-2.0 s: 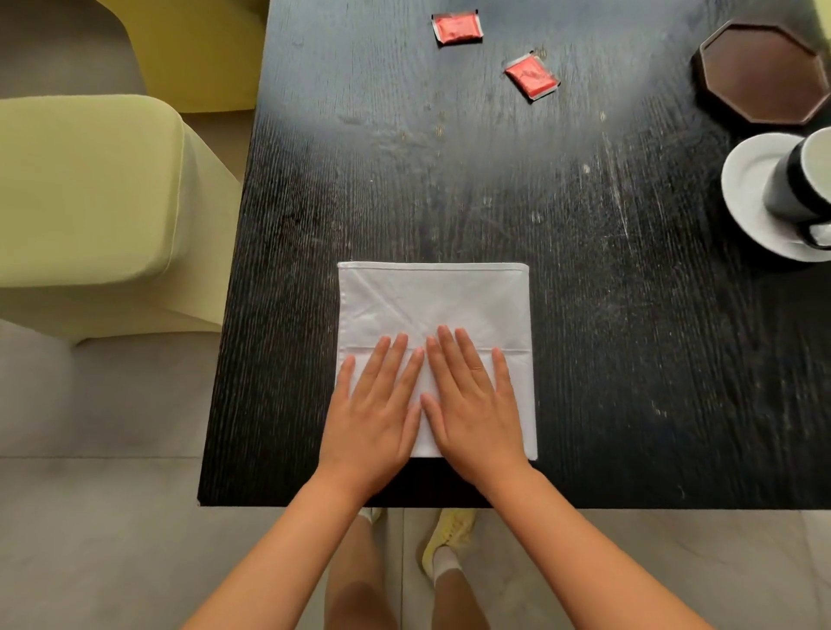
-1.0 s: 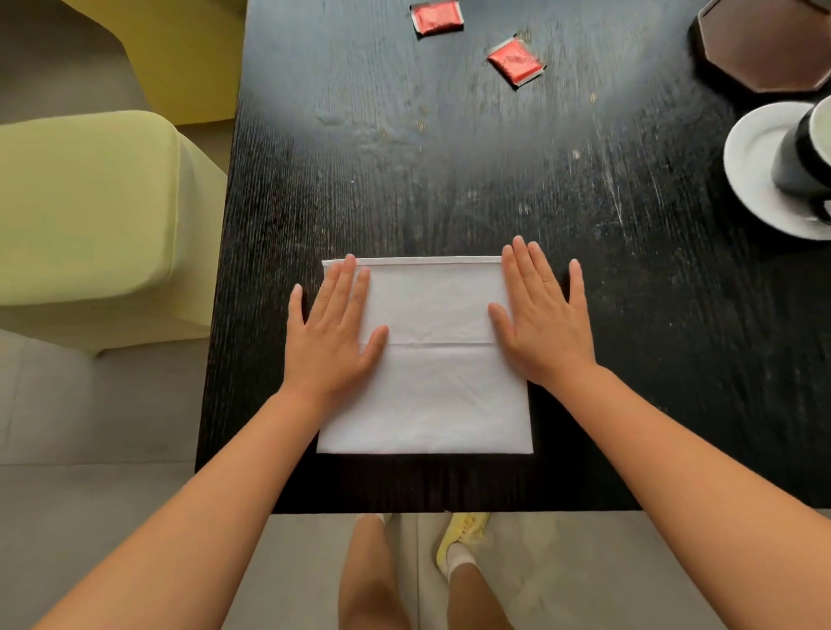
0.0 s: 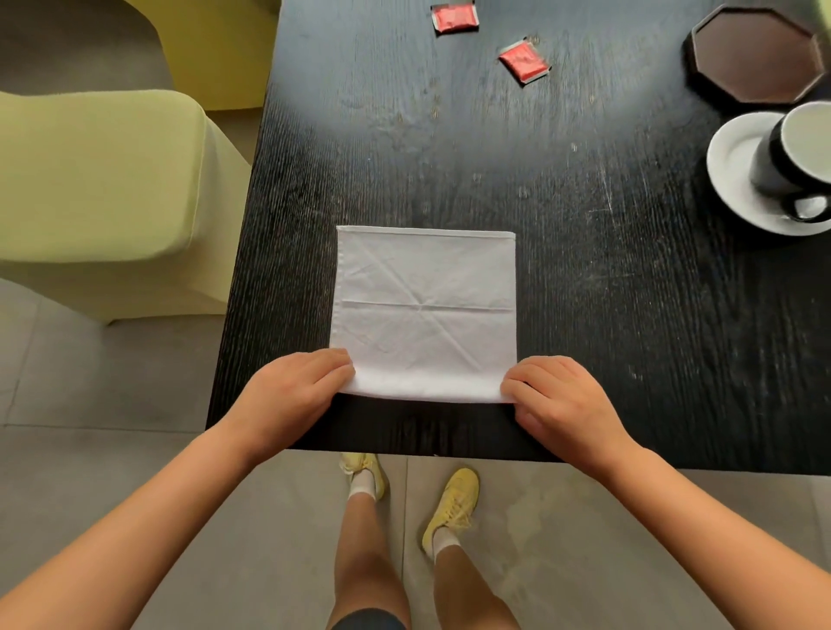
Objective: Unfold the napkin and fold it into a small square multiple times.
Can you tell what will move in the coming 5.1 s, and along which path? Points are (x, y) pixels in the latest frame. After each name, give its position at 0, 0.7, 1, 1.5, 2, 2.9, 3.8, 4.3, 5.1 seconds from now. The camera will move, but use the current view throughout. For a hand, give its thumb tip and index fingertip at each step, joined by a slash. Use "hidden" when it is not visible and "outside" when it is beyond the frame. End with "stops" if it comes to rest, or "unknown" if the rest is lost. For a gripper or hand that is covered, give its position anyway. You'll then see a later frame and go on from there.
white cloth napkin: (423, 314) (433, 334) (436, 318) (439, 310) (433, 312) (433, 312) (423, 304) (383, 298) (385, 311)
left hand: (333, 372)/(341, 378) (336, 348)/(331, 333) (343, 269)/(344, 264) (393, 275)/(379, 223) (425, 329)/(424, 280) (463, 354)/(436, 293) (458, 366)/(418, 305) (347, 320)/(350, 303) (372, 319)/(371, 277)
right hand: (528, 387)/(515, 390) (548, 364)/(542, 360) (540, 290)/(536, 296) (493, 307)/(510, 260) (445, 324)/(459, 276) (519, 312)/(554, 277) (474, 290)/(466, 296) (380, 301)/(364, 300) (384, 320)/(396, 275)

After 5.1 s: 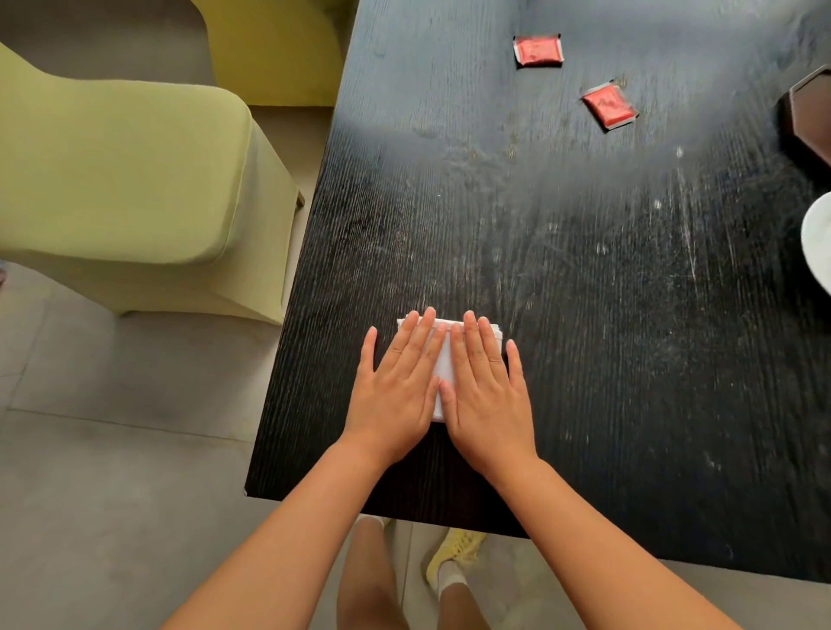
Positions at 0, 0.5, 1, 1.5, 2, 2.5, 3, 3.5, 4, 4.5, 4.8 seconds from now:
white cloth napkin: (447, 365) (449, 370) (454, 371) (588, 366) hidden hidden outside outside outside outside outside
left hand: (434, 374)/(434, 326) (413, 360)/(387, 320) (415, 372)/(421, 354) (522, 364)/(521, 361) outside unknown
right hand: (446, 376)/(461, 327) (489, 367)/(519, 331) (503, 364)/(498, 357) (671, 359)/(668, 345) unknown

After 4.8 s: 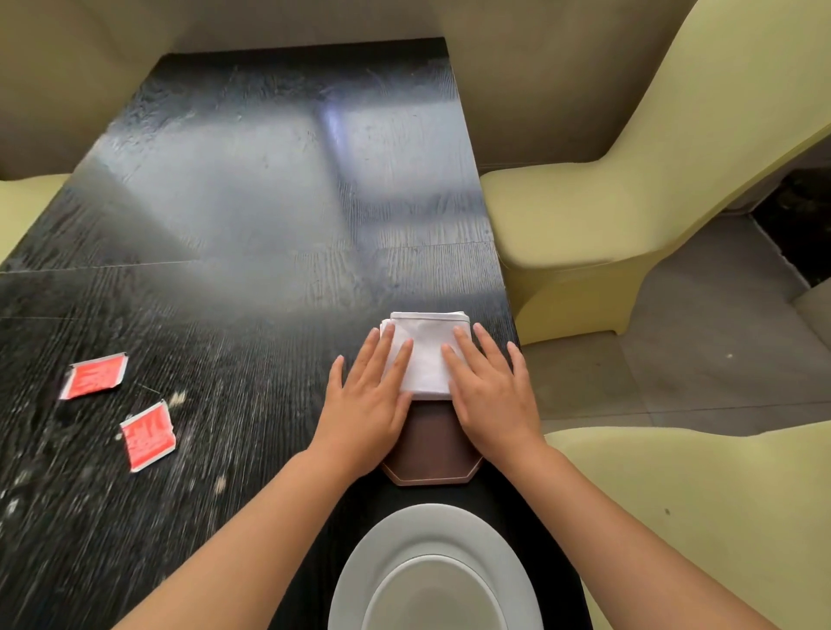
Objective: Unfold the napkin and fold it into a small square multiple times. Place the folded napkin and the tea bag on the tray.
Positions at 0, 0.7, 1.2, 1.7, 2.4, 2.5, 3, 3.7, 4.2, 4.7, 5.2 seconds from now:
red tea bag packet: (95, 377) (95, 377) (95, 377) (95, 377) (99, 373) (103, 372) (84, 440) outside outside outside (162, 549)
red tea bag packet: (148, 435) (148, 435) (148, 435) (148, 435) (136, 431) (136, 431) (137, 460) (35, 553) outside (8, 583) (179, 550)
left hand: (406, 386)/(405, 333) (379, 389)/(373, 367) (77, 513)/(60, 497) outside (95, 401)/(103, 355) (96, 397)/(109, 360) (60, 454)/(76, 439) (17, 564)/(23, 530) outside outside (139, 543)/(124, 544)
right hand: (455, 381)/(449, 348) (420, 379)/(414, 358) (166, 486)/(177, 458) (43, 481)/(74, 439) (124, 433)/(146, 419) (124, 435)/(147, 420) (142, 480)/(144, 454) (41, 540)/(32, 537) outside (39, 558)/outside (213, 535)/(183, 543)

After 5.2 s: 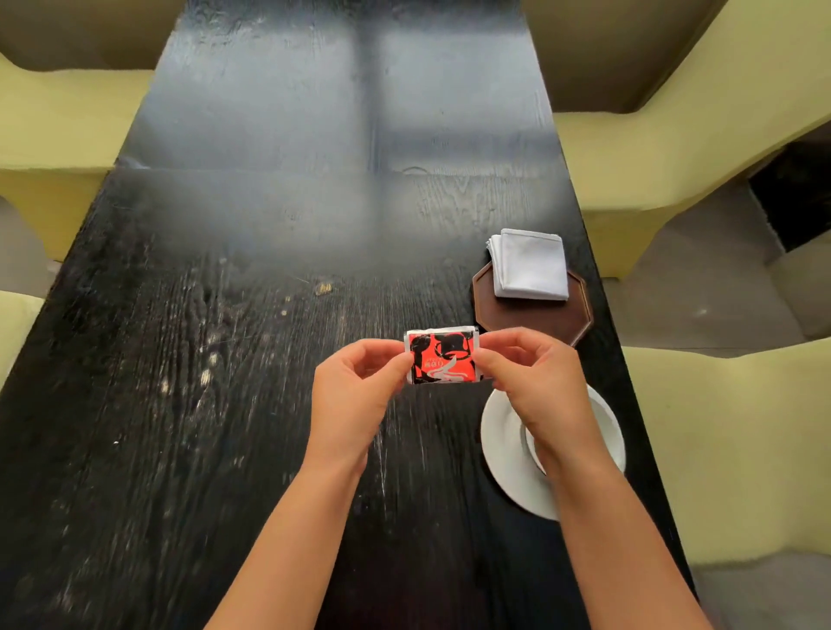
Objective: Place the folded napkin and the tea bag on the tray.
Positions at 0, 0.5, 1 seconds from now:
red tea bag packet: (441, 352) (545, 314) (538, 327)
red tea bag packet: (443, 357) (543, 317) (536, 328)
left hand: (410, 354)/(414, 349) (518, 311)/(523, 309) (511, 319)/(513, 320)
right hand: (470, 347)/(471, 343) (564, 318)/(568, 313) (563, 320)/(555, 322)

